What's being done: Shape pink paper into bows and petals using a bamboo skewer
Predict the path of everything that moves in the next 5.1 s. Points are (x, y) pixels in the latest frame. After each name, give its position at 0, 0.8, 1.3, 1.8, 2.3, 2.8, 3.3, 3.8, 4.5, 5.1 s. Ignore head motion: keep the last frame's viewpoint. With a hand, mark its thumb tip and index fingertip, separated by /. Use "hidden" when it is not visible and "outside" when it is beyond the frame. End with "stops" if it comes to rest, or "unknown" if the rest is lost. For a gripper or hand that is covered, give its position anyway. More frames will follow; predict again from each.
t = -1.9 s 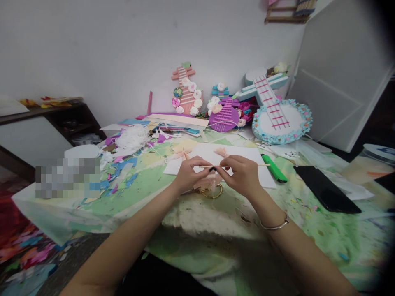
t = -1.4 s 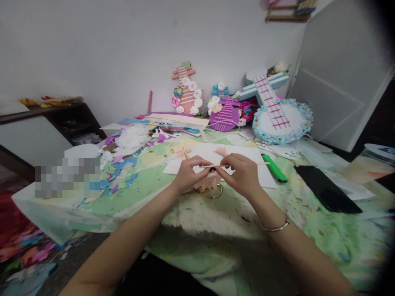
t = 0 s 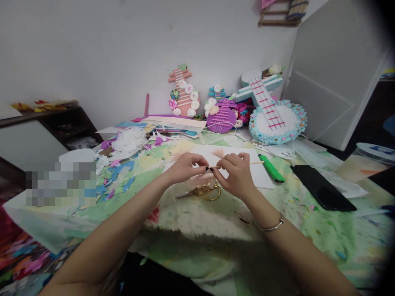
pink folded paper flower: (204, 178) (204, 180) (204, 180) (205, 179) (205, 180) (208, 175) (210, 169) (209, 170) (209, 169) (208, 172)

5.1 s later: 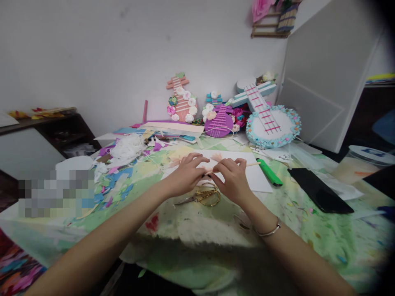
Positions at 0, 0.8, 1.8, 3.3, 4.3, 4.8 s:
pink folded paper flower: (207, 178) (205, 178) (206, 171) (206, 169) (204, 170) (203, 170)
left hand: (205, 175)/(209, 176) (204, 176)/(207, 179) (207, 173)/(203, 161) (204, 175)/(201, 168) (199, 177)/(202, 174) unknown
right hand: (212, 172)/(216, 173) (210, 174)/(205, 173) (216, 168)/(211, 165) (217, 168)/(212, 164) (217, 167)/(211, 163) (215, 165)/(209, 162)

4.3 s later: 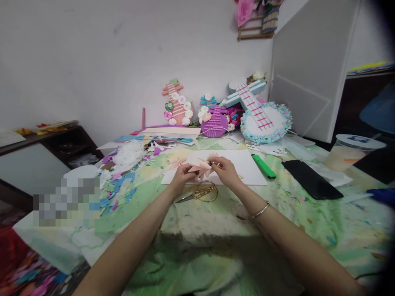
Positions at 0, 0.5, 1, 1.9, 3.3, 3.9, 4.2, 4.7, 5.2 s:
thin bamboo skewer: (221, 168) (219, 166) (221, 164) (221, 165) (221, 166) (220, 165) (221, 164) (216, 164) (214, 162)

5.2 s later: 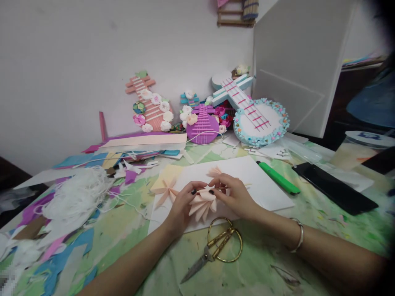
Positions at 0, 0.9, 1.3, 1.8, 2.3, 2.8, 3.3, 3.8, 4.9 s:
thin bamboo skewer: (223, 187) (222, 187) (223, 187) (223, 187) (228, 186) (237, 184) (226, 191) (222, 193) (219, 192)
pink folded paper flower: (203, 203) (206, 203) (206, 202) (206, 200) (198, 195) (205, 200) (213, 210) stops
left hand: (197, 191)/(205, 186) (199, 193)/(207, 187) (199, 194)/(207, 186) (200, 196)/(207, 186) (185, 186)/(197, 180) (206, 204)/(206, 191) (210, 210)/(213, 204) (208, 204)/(210, 202) (216, 210)/(213, 208)
right hand: (214, 190)/(210, 187) (214, 189)/(213, 186) (214, 188)/(214, 185) (215, 187)/(216, 187) (222, 185)/(218, 185) (222, 183)/(221, 184) (214, 201)/(213, 192) (218, 201)/(210, 190) (215, 197)/(210, 186)

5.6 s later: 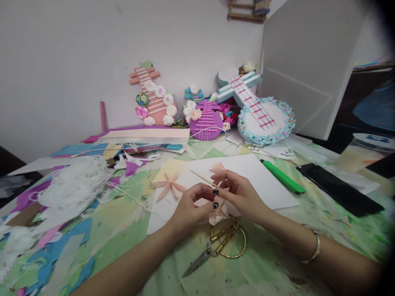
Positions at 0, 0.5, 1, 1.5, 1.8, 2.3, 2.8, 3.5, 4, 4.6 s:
thin bamboo skewer: (219, 190) (223, 189) (229, 190) stops
pink folded paper flower: (218, 206) (217, 207) (210, 206) (213, 210) (212, 208) (213, 207) (215, 203) stops
left hand: (218, 206)/(216, 197) (217, 203)/(211, 201) (212, 196)/(205, 196) (218, 200)/(210, 199) (216, 196)/(212, 196) (216, 197)/(214, 197) (214, 197)/(213, 192) (220, 201)/(216, 198) (217, 201)/(214, 198) (215, 199)/(213, 195)
right hand: (215, 189)/(213, 181) (218, 183)/(214, 179) (214, 199)/(219, 195) (216, 200)/(215, 197) (217, 196)/(217, 198) (217, 195)/(217, 194) (219, 193)/(224, 195) (222, 197)/(225, 198) (222, 196)/(225, 197) (221, 194)/(224, 194)

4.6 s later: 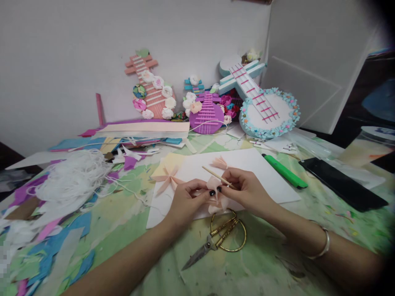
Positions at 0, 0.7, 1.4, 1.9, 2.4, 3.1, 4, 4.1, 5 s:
thin bamboo skewer: (230, 184) (231, 184) (231, 184) (231, 184) (231, 184) (235, 182) (241, 187) (241, 187) (243, 182)
pink folded paper flower: (216, 197) (216, 197) (217, 197) (217, 195) (217, 194) (213, 205) (214, 214) stops
right hand: (221, 189)/(225, 189) (219, 195)/(223, 191) (219, 194)/(222, 190) (221, 193)/(224, 191) (221, 189)/(226, 191) (226, 181)/(216, 182) (234, 192)/(212, 187) (234, 192)/(211, 187) (229, 188)/(223, 181)

